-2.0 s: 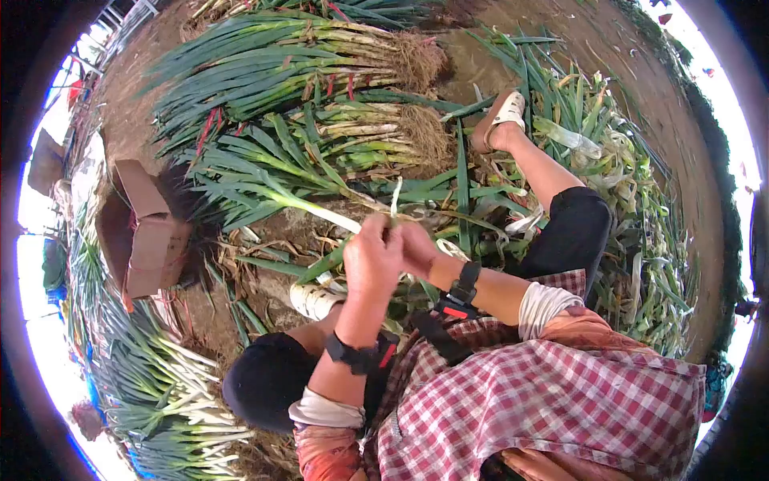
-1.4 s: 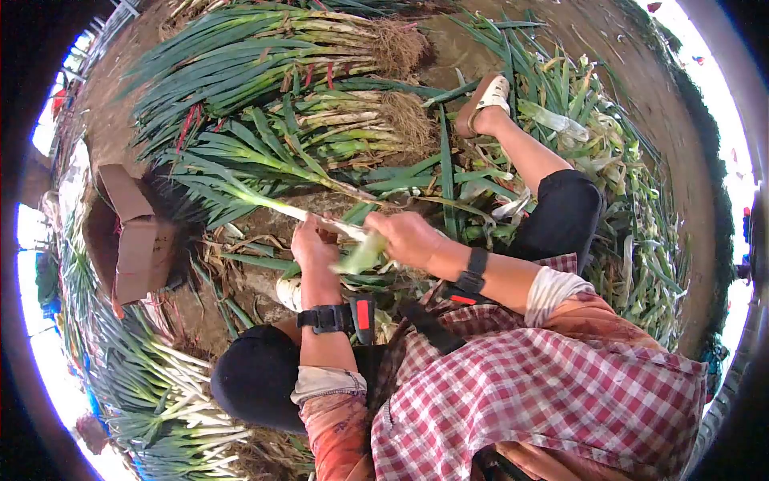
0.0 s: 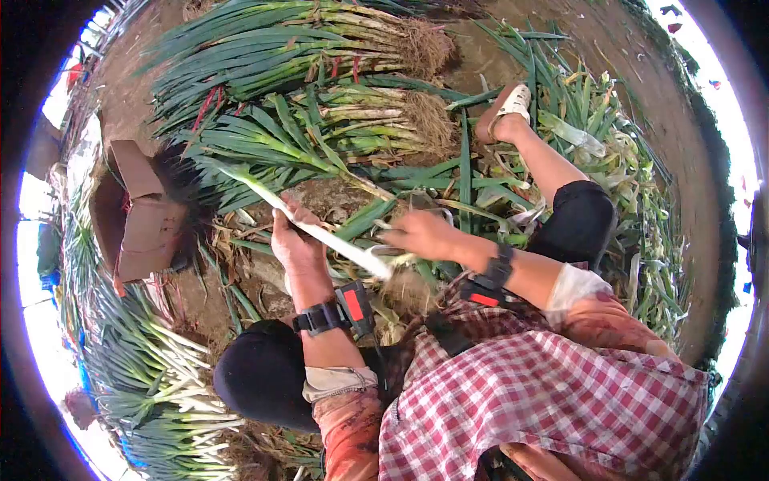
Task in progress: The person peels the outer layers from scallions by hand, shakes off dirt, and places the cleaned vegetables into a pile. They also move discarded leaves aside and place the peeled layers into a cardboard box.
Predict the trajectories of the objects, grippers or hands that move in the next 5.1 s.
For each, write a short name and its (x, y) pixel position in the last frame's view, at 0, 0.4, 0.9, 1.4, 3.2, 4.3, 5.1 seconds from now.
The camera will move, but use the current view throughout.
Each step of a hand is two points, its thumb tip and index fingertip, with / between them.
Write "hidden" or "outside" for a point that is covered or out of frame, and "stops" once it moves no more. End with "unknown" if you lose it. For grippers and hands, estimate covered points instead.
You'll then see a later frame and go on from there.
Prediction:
long white-stemmed scallion: (300, 222) (250, 194) (102, 400) hidden hidden hidden hidden
thick scallion with bushy roots: (336, 172) (336, 172) (336, 172) (336, 172) (384, 144) (334, 169) (332, 183)
left hand: (276, 209)/(287, 198) (243, 196)/(252, 187) (84, 399)/(83, 387) (113, 365)/(116, 342) (427, 168)/(418, 162) (316, 166)/(326, 164) (320, 189)/(342, 196)
right hand: (385, 237)/(398, 239) (486, 244)/(498, 246) (454, 243)/(469, 241) (425, 247)/(426, 228) (434, 226)/(421, 225) (469, 257)/(448, 266) (434, 246)/(412, 249)

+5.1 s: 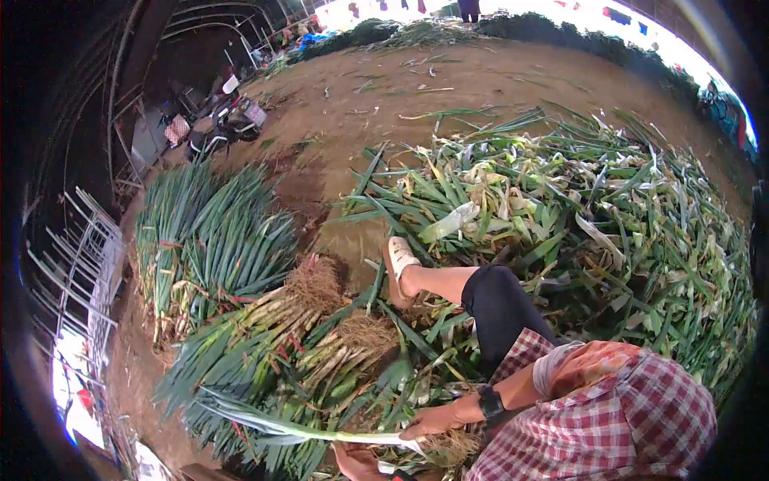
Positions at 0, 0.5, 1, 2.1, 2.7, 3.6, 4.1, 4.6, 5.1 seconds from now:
thick scallion with bushy roots: (336, 437) (328, 436) hidden (364, 425) (366, 429) (364, 432) (355, 437) (336, 442) (341, 450)
left hand: (334, 442)/(349, 437) (342, 447)/(347, 442) (389, 424)/(374, 416) (392, 426)/(380, 423) (389, 425)/(382, 420) (371, 434)/(375, 427) (364, 443)/(374, 440) (339, 437)/(343, 434) (356, 446)/(359, 442)
right hand: (400, 436)/(406, 437) (409, 436)/(411, 437) (412, 430)/(410, 428) (424, 428)/(433, 428) (420, 433)/(420, 431) (419, 446)/(409, 446) (426, 454)/(410, 450) (431, 382)/(426, 367) (352, 450)/(365, 435)

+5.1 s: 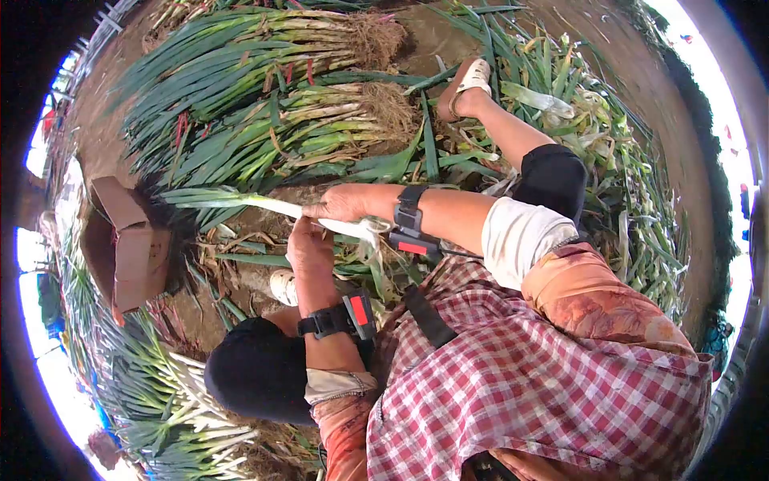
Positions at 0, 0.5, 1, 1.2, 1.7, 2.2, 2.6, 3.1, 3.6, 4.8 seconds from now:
thick scallion with bushy roots: (279, 207) (264, 211) (258, 208) (268, 212) (268, 205) (261, 223) (210, 237) (141, 454) hidden hidden
left hand: (302, 210)/(309, 208) (263, 208)/(273, 199) (259, 205)/(268, 198) (253, 208)/(267, 200) (265, 196)/(275, 194) (262, 210)/(269, 210) (216, 232)/(202, 226) (142, 462)/(131, 451) (119, 405)/(114, 380) (180, 236)/(192, 223)
right hand: (300, 211)/(320, 204) (470, 196)/(473, 190) (350, 250)/(350, 242) (419, 269)/(427, 270) (361, 221)/(378, 202) (373, 288)/(390, 283) (442, 243)/(447, 235) (405, 265)/(416, 252) (393, 271)/(393, 256) (317, 178)/(329, 173)

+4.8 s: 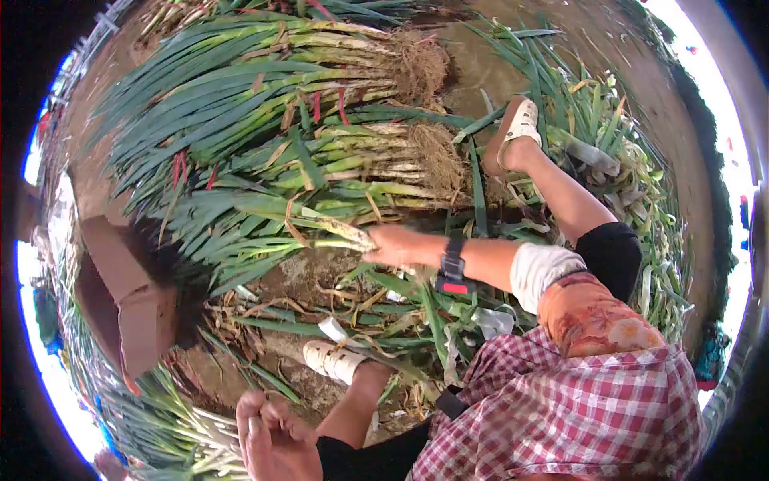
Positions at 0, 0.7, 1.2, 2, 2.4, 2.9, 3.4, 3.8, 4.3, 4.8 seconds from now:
thin scallion: (315, 243) (318, 389) (286, 417) (232, 447) (297, 413) (321, 360) (347, 358) (321, 423) (228, 444) (540, 211)
large scallion with blemished stem: (315, 218) (314, 306) (376, 236) stops
left hand: (244, 414)/(249, 388) (260, 371)/(263, 364) (267, 414)/(259, 385) (168, 464)/(156, 433) (253, 414)/(240, 389) (319, 378)/(307, 341) (306, 345)/(335, 331) (249, 418)/(260, 383) (157, 446)/(136, 419) (302, 367)/(307, 339)
right hand: (365, 259)/(377, 249) (447, 398)/(449, 390) (331, 439)/(336, 405) (509, 277)/(515, 280) (367, 439)/(370, 423) (370, 384)/(374, 372) (392, 386)/(398, 368) (385, 410)/(378, 398) (510, 263)/(515, 244) (553, 261)/(528, 230)

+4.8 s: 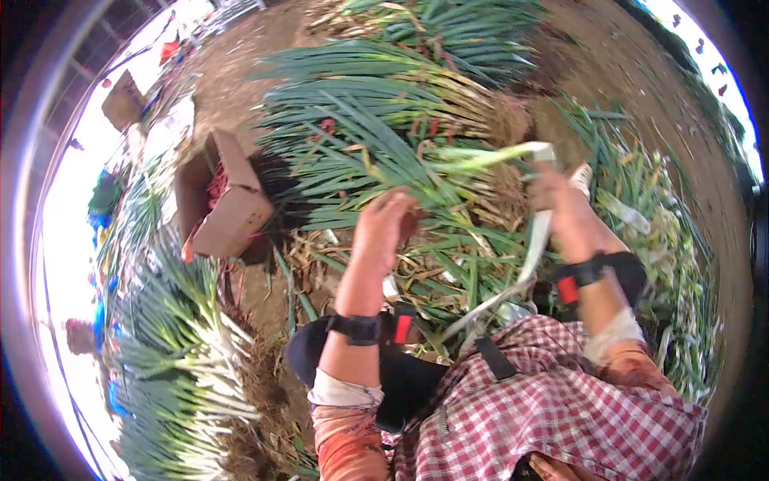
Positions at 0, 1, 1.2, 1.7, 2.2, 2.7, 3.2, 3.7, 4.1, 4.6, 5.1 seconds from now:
large scallion with blemished stem: (439, 198) (439, 198) (458, 204) (442, 188) (428, 212) (438, 183) (435, 209) (441, 192) (428, 212) (441, 199) (333, 193)
left hand: (402, 196)/(409, 191) (395, 208)/(395, 199) (387, 207)/(386, 206) (405, 215)/(405, 216) (416, 210)/(427, 219) (469, 294)/(470, 301) (418, 206)/(423, 207) (492, 285)/(492, 287) (419, 216)/(423, 218) (490, 270)/(485, 268) (339, 167)/(343, 178)
right hand: (547, 184)/(535, 172) (587, 173)/(585, 179) (494, 235)/(498, 238) (472, 229)/(480, 231) (484, 283)/(495, 270) (500, 229)/(490, 242) (513, 278)/(503, 296) (506, 258)/(500, 273) (499, 276)/(495, 286) (497, 276)/(497, 264) (438, 247)/(432, 220)

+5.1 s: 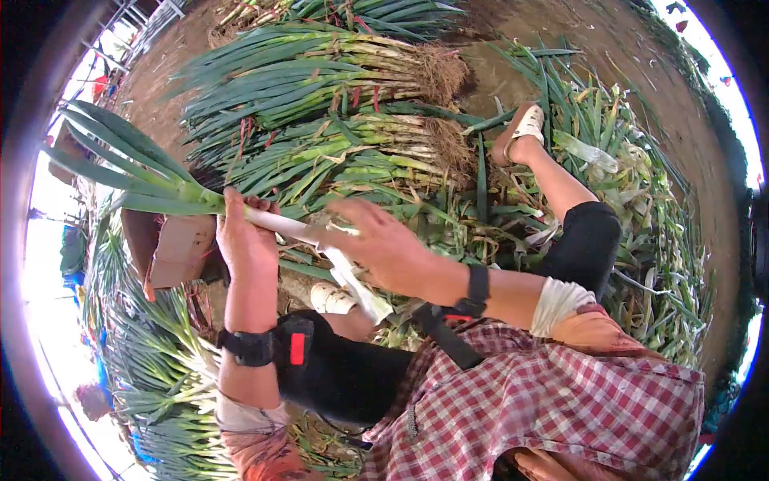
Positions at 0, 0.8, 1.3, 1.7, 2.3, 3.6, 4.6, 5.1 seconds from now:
large scallion with blemished stem: (240, 210) (198, 252) (221, 232) (208, 235) (215, 226) hidden hidden hidden
broad-leaved scallion: hidden hidden hidden hidden hidden hidden (364, 185) (334, 234)
left hand: (230, 189)/(239, 198) (170, 232)/(179, 238) (192, 209)/(202, 217) (173, 213)/(187, 219) (194, 200)/(203, 211) (167, 298)/(190, 267) (264, 235)/(282, 230) (285, 210)/(300, 204)
right hand: (351, 249)/(335, 222) (524, 304)/(518, 297) (284, 263)/(295, 263) (439, 263)/(433, 238) (475, 302)/(481, 291) (390, 273)/(407, 263) (368, 194)/(376, 192) (388, 268)/(395, 283)

